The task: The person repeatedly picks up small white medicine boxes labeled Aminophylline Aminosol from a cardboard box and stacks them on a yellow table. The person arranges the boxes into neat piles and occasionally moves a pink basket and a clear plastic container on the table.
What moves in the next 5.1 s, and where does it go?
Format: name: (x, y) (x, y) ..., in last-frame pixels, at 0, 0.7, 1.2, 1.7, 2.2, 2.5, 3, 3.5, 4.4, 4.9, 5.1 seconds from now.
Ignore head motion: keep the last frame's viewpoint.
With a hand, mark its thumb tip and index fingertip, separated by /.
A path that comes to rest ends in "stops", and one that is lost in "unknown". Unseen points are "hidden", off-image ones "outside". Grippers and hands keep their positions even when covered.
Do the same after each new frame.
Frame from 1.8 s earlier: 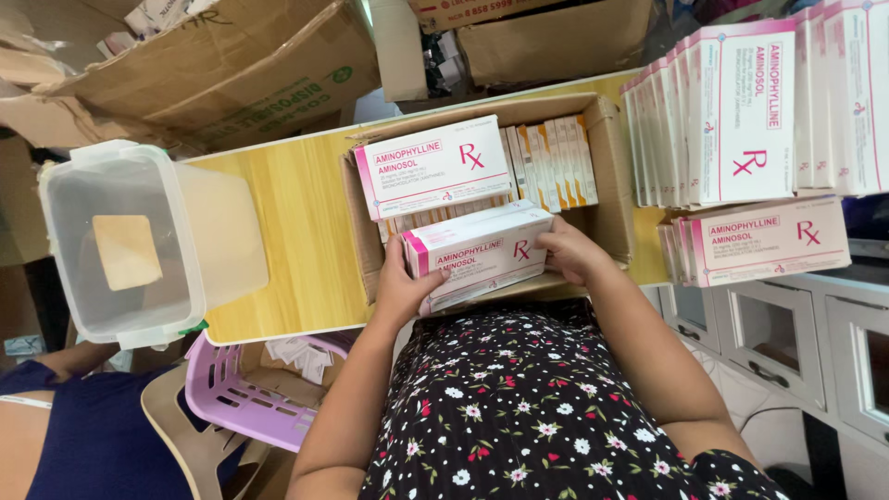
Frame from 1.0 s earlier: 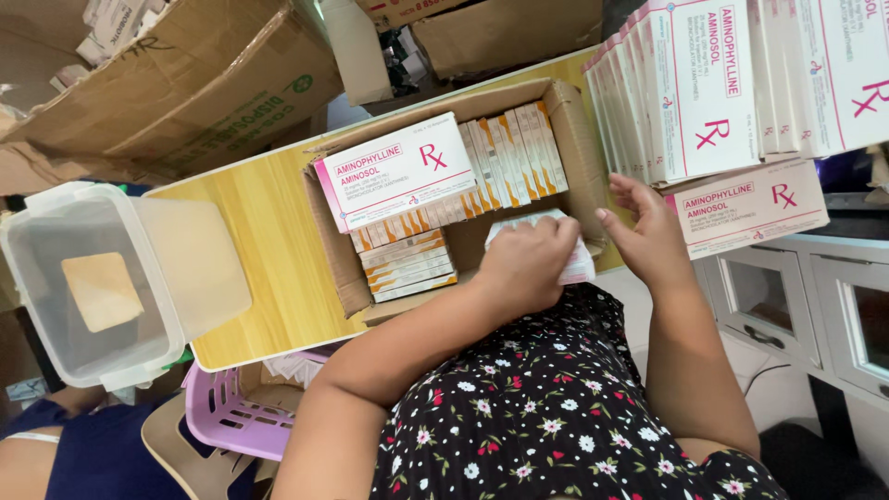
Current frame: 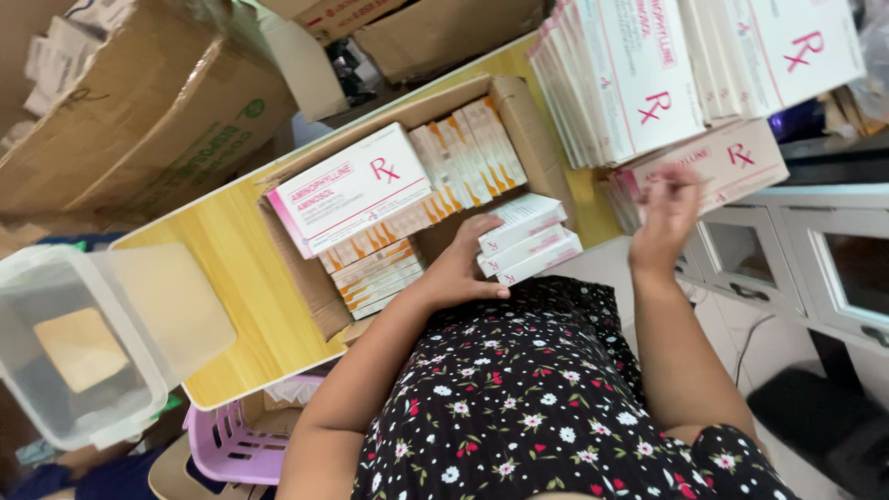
bunch of three white-pink Aminophylline boxes: (528, 240) (554, 241) (564, 236) (544, 254) (514, 276) (512, 284) (512, 284) (512, 284) (512, 284) (518, 258) (519, 255)
white-pink Aminophylline box: (711, 169) (707, 180) (751, 204) (620, 107) (515, 127) (499, 133) (464, 169) (500, 234) (514, 219) stops
left hand: (504, 297)/(496, 224) (504, 293)/(493, 226) (492, 289)/(495, 221) (478, 214)/(497, 193) (502, 275)/(471, 189) (491, 232)/(476, 192) (424, 225)/(412, 191) (477, 255)/(484, 225) (454, 216)/(446, 186) (459, 211)/(479, 199) (466, 211)/(479, 196)
right hand: (651, 187)/(662, 170) (687, 188)/(707, 193) (724, 219)/(752, 207) (601, 147)/(618, 111) (528, 158)/(508, 131) (507, 175)/(505, 146) (514, 168)/(523, 141) (526, 173)/(520, 151) (542, 206)/(532, 202) (607, 203)/(537, 179) (557, 210)/(538, 181)

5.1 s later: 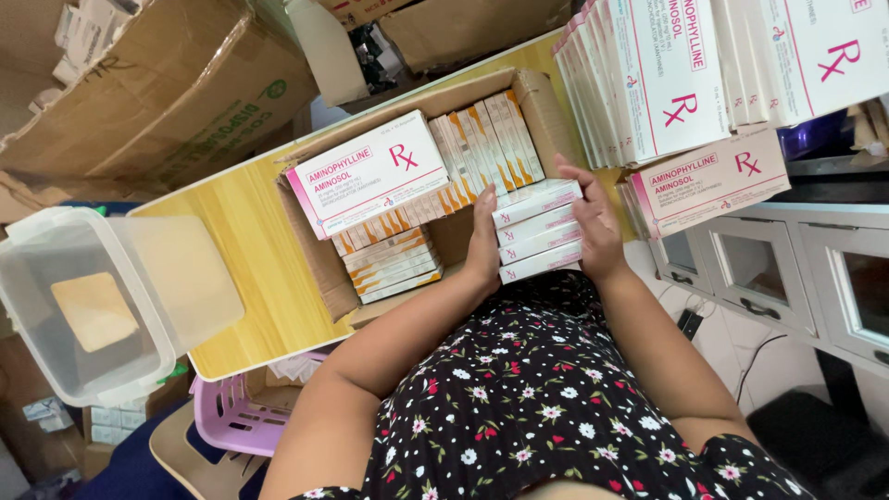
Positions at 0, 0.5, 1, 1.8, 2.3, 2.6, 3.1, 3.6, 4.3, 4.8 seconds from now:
bunch of three white-pink Aminophylline boxes: (542, 240) (534, 224) stops
white-pink Aminophylline box: (536, 203) (525, 189) stops
bunch of four white-pink Aminophylline boxes: (710, 182) (710, 182) (710, 182) (703, 168) (706, 166) (709, 167) (720, 231) (730, 176) (389, 275) (425, 286)
left hand: (486, 196)/(499, 183) (462, 222)/(472, 188) (418, 210)/(439, 200) (414, 213)/(430, 210) (419, 210)/(432, 207) (421, 209)/(433, 206) (425, 208)/(432, 207) (421, 218)/(414, 191) (240, 352)/(254, 252) (372, 349)/(384, 270)
right hand: (581, 200)/(563, 170) (540, 227)/(535, 189) (688, 212)/(745, 200) (701, 169)/(682, 174) (701, 171)/(686, 173) (699, 175)/(680, 168) (719, 240)/(704, 217) (761, 235)/(742, 166) (410, 272)/(378, 275) (449, 269)/(419, 271)

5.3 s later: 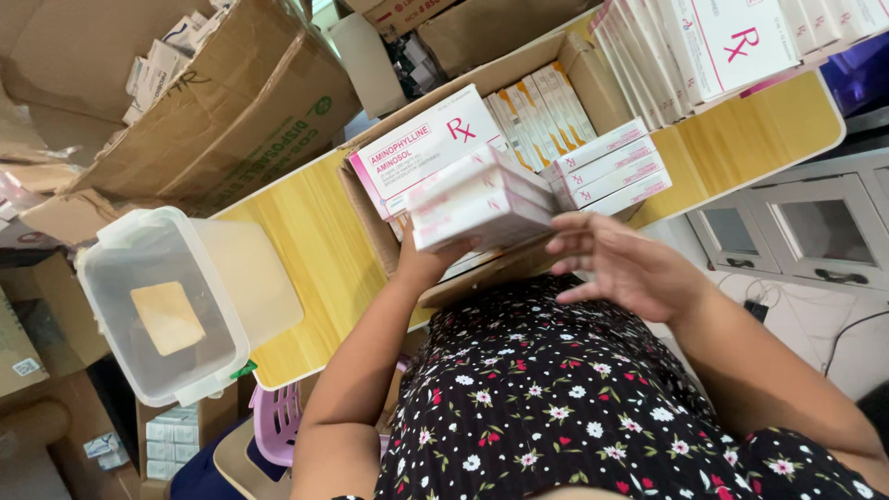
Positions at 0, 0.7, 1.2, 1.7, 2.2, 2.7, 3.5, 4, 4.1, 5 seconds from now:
bunch of three white-pink Aminophylline boxes: (611, 176) (606, 180) (613, 184) (627, 178) (627, 178) (627, 178) (614, 195) (611, 211) (606, 214) (573, 210)
white-pink Aminophylline box: (600, 146) (599, 145) (602, 147) (606, 146) (606, 146) (606, 146) (592, 165) (596, 178) (589, 182) (546, 179)
bunch of four white-pink Aminophylline boxes: (479, 201) (492, 177) (536, 218) (520, 235) (513, 235) (555, 211) (540, 227) (527, 257) (519, 257) (499, 249)
left hand: (477, 243)/(453, 202) (482, 206)/(459, 184) (526, 252)/(512, 225) (505, 293)/(486, 221) (479, 273)/(476, 220) (557, 255)/(547, 166) (509, 201)/(518, 185) (534, 216)/(531, 208) (530, 214)/(529, 210) (382, 217)/(377, 215)
right hand: (607, 232)/(560, 228) (606, 177)/(644, 124) (613, 174)/(631, 130) (546, 272)/(515, 204) (529, 265)/(515, 184) (598, 204)/(633, 132) (593, 223)/(614, 156) (624, 191)/(618, 152) (632, 186)/(613, 152) (591, 129)/(580, 96)

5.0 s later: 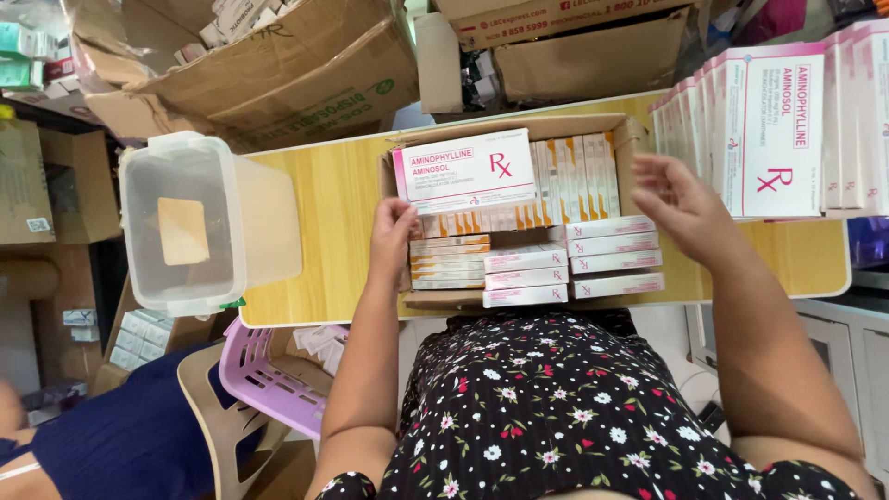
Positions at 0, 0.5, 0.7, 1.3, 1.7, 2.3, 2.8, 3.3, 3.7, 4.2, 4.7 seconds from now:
pair of white-pink Aminophylline boxes: (465, 169) (472, 171) (472, 172) (489, 167) (501, 173) (491, 194) (479, 184) (493, 171) (528, 137) (557, 155) (584, 152)
white-pink Aminophylline box: hidden hidden hidden (401, 173) (419, 175) (429, 116) (431, 204) (445, 208) (460, 201) (470, 179) (470, 179)
left hand: (414, 206)/(410, 203) (439, 217)/(416, 209) (427, 214)/(418, 206) (493, 217)/(436, 196) (514, 225)/(438, 200) (471, 235)/(417, 181) (434, 201)/(415, 175) (412, 198)/(400, 193) (463, 238)/(462, 233) (473, 225)/(485, 223) (494, 265)/(525, 261)
right hand: (638, 195)/(638, 163) (509, 147)/(520, 159) (511, 152)/(509, 162) (543, 102)/(510, 145) (555, 95)/(515, 132) (546, 220)/(512, 161) (494, 202)/(503, 167) (499, 187)/(504, 154) (553, 166)/(552, 119) (565, 192)/(570, 140) (587, 190)/(587, 145)

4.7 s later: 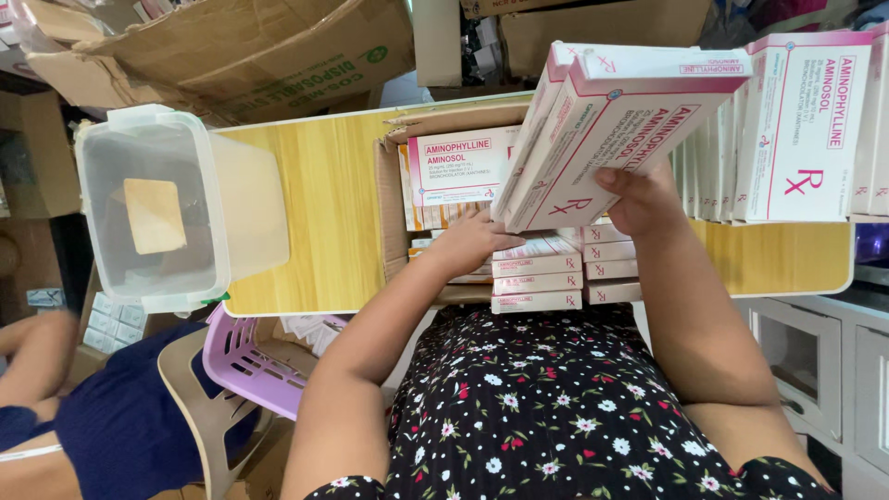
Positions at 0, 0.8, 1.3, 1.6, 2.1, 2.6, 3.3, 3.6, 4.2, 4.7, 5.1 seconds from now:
pair of white-pink Aminophylline boxes: (611, 136) (563, 176) (498, 192) (491, 197) (530, 211) (556, 196) (562, 218) (560, 222) (553, 233) (555, 215) (564, 220)
left hand: (489, 245)/(522, 242) (482, 268)/(494, 240) (506, 238)/(498, 202) (493, 235)/(487, 204) (516, 246)/(512, 207) (530, 234)/(526, 178) (479, 248)/(502, 214) (477, 260)/(495, 229) (473, 266)/(489, 227) (476, 274)/(487, 226) (494, 247)/(506, 221)
right hand: (600, 174)/(600, 123) (562, 215)/(561, 160) (529, 232)/(531, 169) (578, 245)/(590, 227) (589, 257)/(605, 228) (555, 205)/(574, 155) (572, 240)/(560, 200) (570, 252)/(558, 211) (570, 258)/(553, 221) (567, 240)/(548, 189) (576, 249)/(556, 194)

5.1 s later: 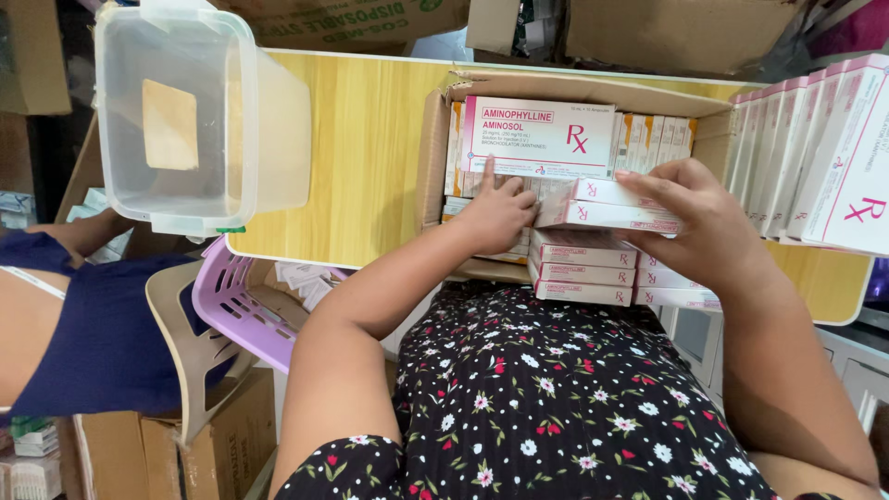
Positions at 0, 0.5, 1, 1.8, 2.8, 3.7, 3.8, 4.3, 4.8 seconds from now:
pair of white-pink Aminophylline boxes: (617, 206) (599, 214) (554, 217) (591, 179) (633, 175) (629, 184) (631, 187) (623, 200) (597, 238)
left hand: (518, 227)/(535, 203) (555, 243)/(574, 182) (546, 241)/(549, 200) (563, 204)/(520, 133) (547, 235)/(563, 189) (500, 229)/(535, 203) (501, 232)/(534, 204) (500, 239)/(522, 220) (494, 245)/(519, 221)
right hand: (622, 238)/(616, 176) (609, 245)/(603, 182) (648, 216)/(622, 184) (595, 212)/(624, 177) (656, 190)/(687, 105) (631, 207)/(665, 157) (632, 210)/(667, 161) (631, 223)/(659, 179) (606, 264)/(618, 215)

